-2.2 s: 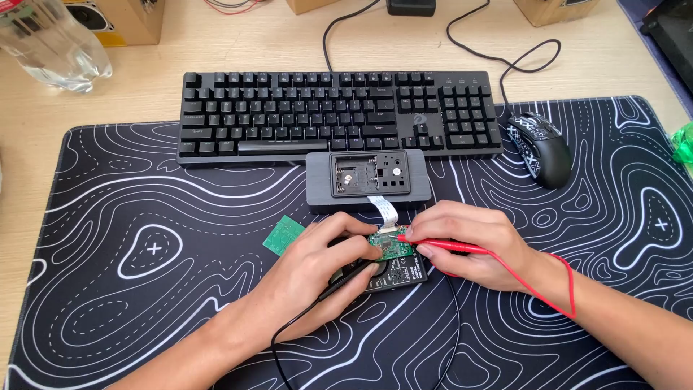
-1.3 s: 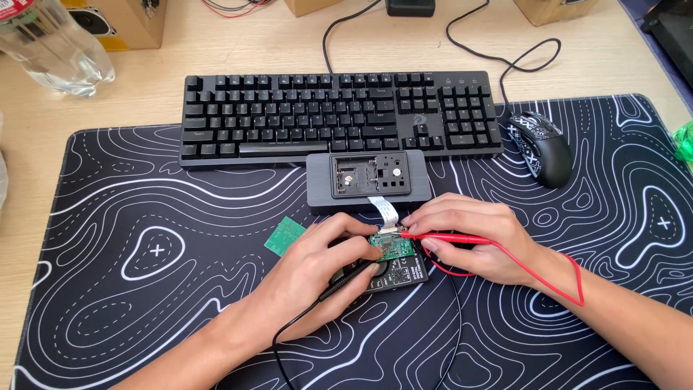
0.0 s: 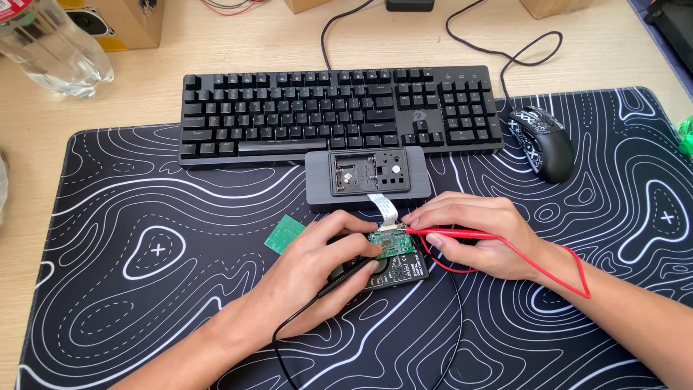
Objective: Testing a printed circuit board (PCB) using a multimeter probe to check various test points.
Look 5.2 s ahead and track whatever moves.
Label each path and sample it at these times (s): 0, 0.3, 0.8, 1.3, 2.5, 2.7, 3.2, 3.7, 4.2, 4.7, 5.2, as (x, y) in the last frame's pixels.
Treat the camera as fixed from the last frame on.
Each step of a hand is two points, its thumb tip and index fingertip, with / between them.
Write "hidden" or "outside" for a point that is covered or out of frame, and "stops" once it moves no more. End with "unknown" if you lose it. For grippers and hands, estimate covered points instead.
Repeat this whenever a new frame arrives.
right hand: (428, 239)/(413, 228) (426, 241)/(413, 231) (416, 247)/(402, 237) (421, 242)/(411, 225) (421, 238)/(412, 222) (416, 242)/(405, 223) (419, 238)/(407, 223) (425, 232)/(413, 220) (421, 235)/(406, 222) (422, 231)/(409, 214) (425, 231)/(411, 207)

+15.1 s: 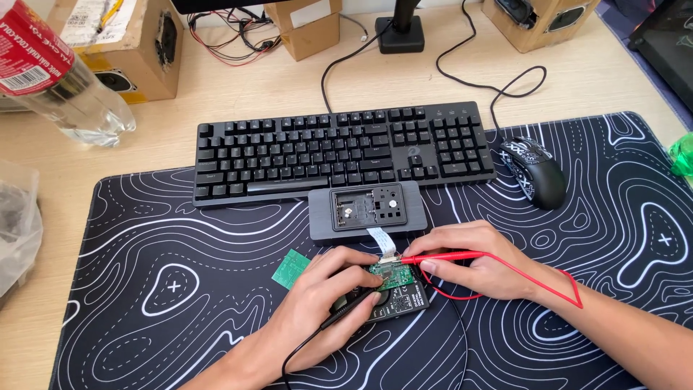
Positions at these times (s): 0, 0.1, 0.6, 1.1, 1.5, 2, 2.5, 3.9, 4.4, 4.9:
red multimeter probe: (440, 257) (438, 257) (438, 258) (437, 258) (437, 257) (449, 254) (452, 268) (561, 173) (566, 171) (569, 174)
black multimeter probe: (345, 309) (345, 308) (345, 309) (344, 309) (346, 309) (344, 309) (334, 306) (342, 319) (344, 324) (343, 327)
black patterned computer mouse: (533, 172) (533, 172) (533, 172) (533, 172) (533, 172) (533, 172) (533, 172) (543, 170) (551, 170) (552, 170)
left hand: (375, 297)/(380, 286) (375, 296)/(379, 286) (376, 297)/(379, 286) (375, 297)/(380, 285) (376, 296)/(380, 284) (375, 297)/(380, 285) (367, 294)/(372, 286) (375, 305)/(379, 295) (376, 307)/(377, 297) (378, 310)/(380, 301)
right hand: (422, 265)/(405, 255) (422, 265)/(403, 256) (421, 265)/(404, 256) (421, 265)/(404, 256) (422, 266)/(403, 255) (431, 258)/(416, 250) (426, 278)/(421, 270) (535, 186)/(567, 192) (544, 184)/(574, 192) (544, 184)/(573, 194)

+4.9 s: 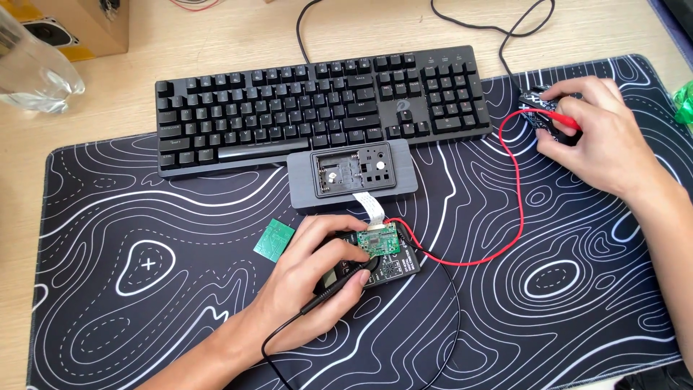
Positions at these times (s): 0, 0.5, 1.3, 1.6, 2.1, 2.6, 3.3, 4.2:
red multimeter probe: (567, 121) (553, 127) (547, 130) stops
black patterned computer mouse: (550, 117) (538, 118) (529, 117) (532, 121) (536, 124) (535, 123) (529, 116) (528, 116)
right hand: (539, 134)/(570, 144) (525, 140)/(553, 145) (519, 138)/(551, 146) (521, 142)/(551, 146) (526, 147)/(551, 147) (522, 139)/(550, 141) (522, 135)/(549, 143) (517, 135)/(545, 144)

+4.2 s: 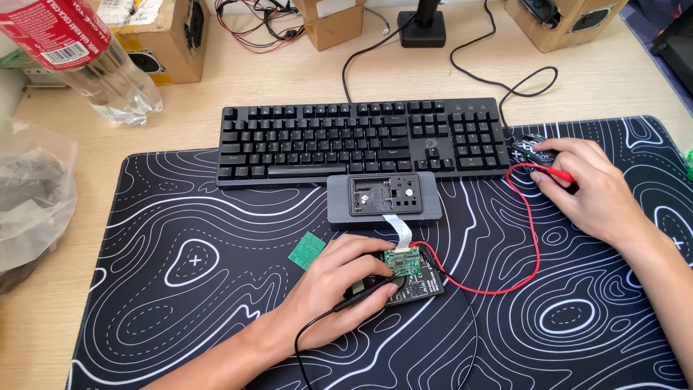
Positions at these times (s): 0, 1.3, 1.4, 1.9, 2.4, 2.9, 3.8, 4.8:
red multimeter probe: (562, 174) (561, 175) (564, 177) (542, 219) (481, 255) (459, 275) (453, 290) (449, 276)
black multimeter probe: (360, 296) (358, 294) (356, 293) (358, 288) (355, 285) stops
left hand: (392, 289)/(391, 278) (392, 285)/(388, 274) (391, 285)/(387, 274) (390, 279)/(388, 268) (391, 274)/(388, 266) (390, 273)/(388, 267) (388, 272)/(393, 261) (385, 272)/(392, 261)
right hand: (535, 179)/(561, 189) (535, 179)/(563, 190) (536, 178)/(567, 192) (533, 214)/(524, 236) (473, 262)/(453, 257) (448, 285)/(431, 274) (445, 301)/(421, 279) (444, 284)/(419, 270)

